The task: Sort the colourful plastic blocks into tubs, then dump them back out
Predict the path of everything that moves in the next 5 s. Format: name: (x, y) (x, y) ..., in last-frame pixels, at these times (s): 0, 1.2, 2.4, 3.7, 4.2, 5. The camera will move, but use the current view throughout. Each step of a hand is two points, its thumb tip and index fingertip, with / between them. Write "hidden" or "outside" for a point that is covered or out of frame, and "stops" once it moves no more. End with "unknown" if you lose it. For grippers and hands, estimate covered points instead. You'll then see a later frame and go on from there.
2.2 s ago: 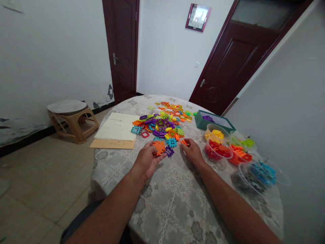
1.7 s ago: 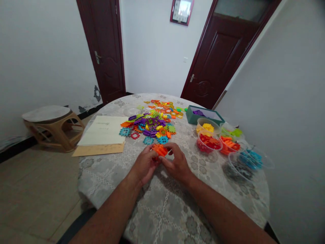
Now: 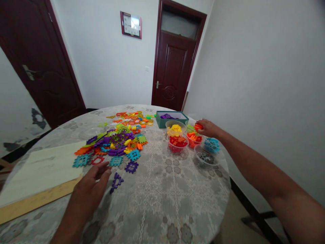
bunch of orange blocks: (199, 127) (202, 134) hidden hidden hidden hidden
small blue lattice block: hidden hidden (114, 164) (143, 166) (140, 165) (140, 165)
left hand: (111, 170)/(109, 165) (108, 179)/(109, 172) (128, 189)/(120, 167) (147, 210)/(151, 180) (136, 187)/(139, 175) (136, 182)/(138, 170)
right hand: (199, 130)/(195, 126) (205, 129)/(206, 133) unknown

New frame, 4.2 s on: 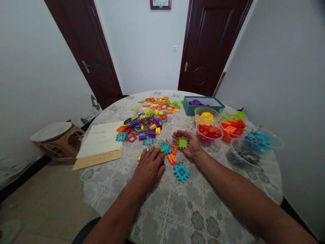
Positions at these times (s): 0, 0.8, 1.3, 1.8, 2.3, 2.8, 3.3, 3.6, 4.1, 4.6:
bunch of lime green blocks: (183, 142) (182, 144) (163, 155) (140, 147) (138, 149) (149, 151) (149, 151) (135, 147) (132, 147) (132, 147)
left hand: (162, 166)/(165, 157) (163, 162)/(164, 152) (165, 156)/(158, 141) (143, 147)/(143, 144) (140, 152)/(138, 142) (152, 154)/(150, 143) (150, 151)/(149, 143) (136, 147)/(133, 143) (131, 147)/(129, 143) (132, 148)/(129, 145)
right hand: (185, 131)/(179, 132) (186, 130)/(179, 133) (166, 146)/(158, 149) (164, 151)/(160, 147) (165, 147)/(163, 145) (156, 162)/(152, 159) (158, 156)/(155, 150) (171, 149)/(166, 143) (173, 146)/(171, 140) (174, 148)/(169, 139)

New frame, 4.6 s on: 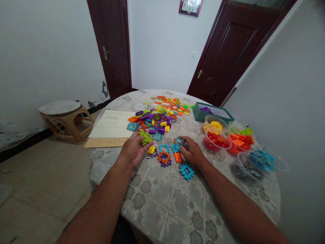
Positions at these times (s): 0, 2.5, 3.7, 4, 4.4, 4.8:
small blue lattice block: (176, 146) (265, 151) hidden hidden hidden hidden
blue square lattice block: (186, 171) (186, 171) (195, 168) (197, 165) (177, 148) (166, 145)
right hand: (182, 148)/(179, 138) (273, 152)/(270, 147) (194, 174)/(191, 161) (196, 169)/(192, 158) (177, 152)/(172, 143) (167, 148)/(162, 141)

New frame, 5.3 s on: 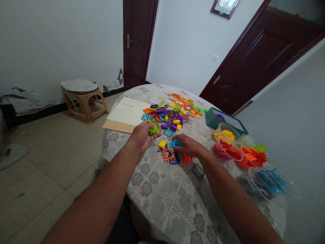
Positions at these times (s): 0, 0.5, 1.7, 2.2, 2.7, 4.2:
bunch of lime green blocks: (155, 129) (156, 130) (153, 130) (157, 133) (165, 141) (259, 144)
blue square lattice block: (176, 143) (176, 145) (276, 167) (276, 178) hidden hidden
left hand: (155, 126)/(154, 123) (156, 126)/(155, 123) (165, 130)/(167, 128) (169, 134)/(170, 131) (184, 143)/(184, 136) (170, 151)/(170, 144)
right hand: (175, 148)/(172, 139) (175, 151)/(171, 141) (280, 164)/(278, 160) (291, 176)/(292, 176) (207, 153)/(203, 145) (274, 138)/(272, 135)

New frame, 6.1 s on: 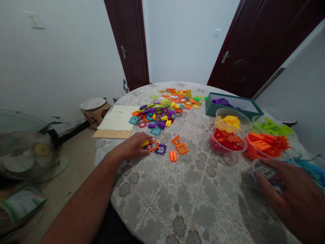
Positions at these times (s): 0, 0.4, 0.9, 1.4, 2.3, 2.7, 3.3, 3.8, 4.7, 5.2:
yellow double-tube block: (145, 143) (145, 142) (155, 147) (218, 112) hidden hidden hidden hidden hidden hidden
orange ring block: (152, 146) (152, 146) (152, 146) (152, 146) (155, 144) (155, 136) (158, 138) (158, 138) (163, 140) (217, 127)
orange square lattice block: (182, 148) (182, 148) (182, 148) (182, 148) (181, 148) (181, 148) (179, 139) (175, 138) (170, 143) (220, 128)
orange triangle block: (176, 140) (176, 140) (176, 140) (176, 140) (176, 140) (176, 140) (175, 141) (172, 138) (168, 144) (216, 130)
left hand: (149, 152)/(153, 140) (145, 146)/(151, 138) (156, 151)/(162, 135) (146, 149)/(151, 136) (153, 149)/(155, 141) (150, 143)/(155, 132) (151, 144)/(158, 132) (153, 143)/(160, 131) (158, 147)/(164, 135) (150, 143)/(152, 131)
right hand: (255, 180)/(253, 161) (201, 179)/(196, 166) (156, 151)/(156, 146) (219, 113)/(221, 108) (159, 154)/(157, 143) (184, 145)/(184, 143) (178, 140)/(181, 142) (173, 142)/(175, 138) (166, 146)/(168, 141) (217, 132)/(217, 119)

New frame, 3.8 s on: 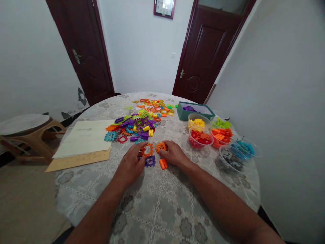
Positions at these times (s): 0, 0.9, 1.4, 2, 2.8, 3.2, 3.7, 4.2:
orange ring block: (147, 150) (153, 151) (196, 130) (218, 132) hidden hidden hidden hidden
orange square lattice block: (161, 146) (161, 151) (198, 130) (219, 133) hidden hidden hidden hidden
orange triangle block: (159, 147) (159, 154) (196, 132) (217, 134) hidden hidden hidden hidden
orange double-tube block: (163, 163) (163, 163) (163, 163) (163, 163) (163, 166) (179, 157) (235, 134) hidden
purple triangle block: hidden hidden (136, 156) (136, 159) (141, 159) (146, 155) hidden hidden
left hand: (144, 156)/(148, 143) (150, 159)/(153, 145) (141, 158)/(139, 144) (128, 171)/(131, 160) (138, 166)/(141, 158) (151, 165)/(153, 156) (150, 163)/(150, 160) (150, 163)/(150, 161)
right hand: (161, 151)/(161, 147) (159, 155)/(158, 151) (196, 133)/(194, 123) (222, 133)/(219, 128) (167, 173)/(163, 162) (181, 163)/(177, 155) (239, 137)/(238, 135) (237, 132)/(236, 133)

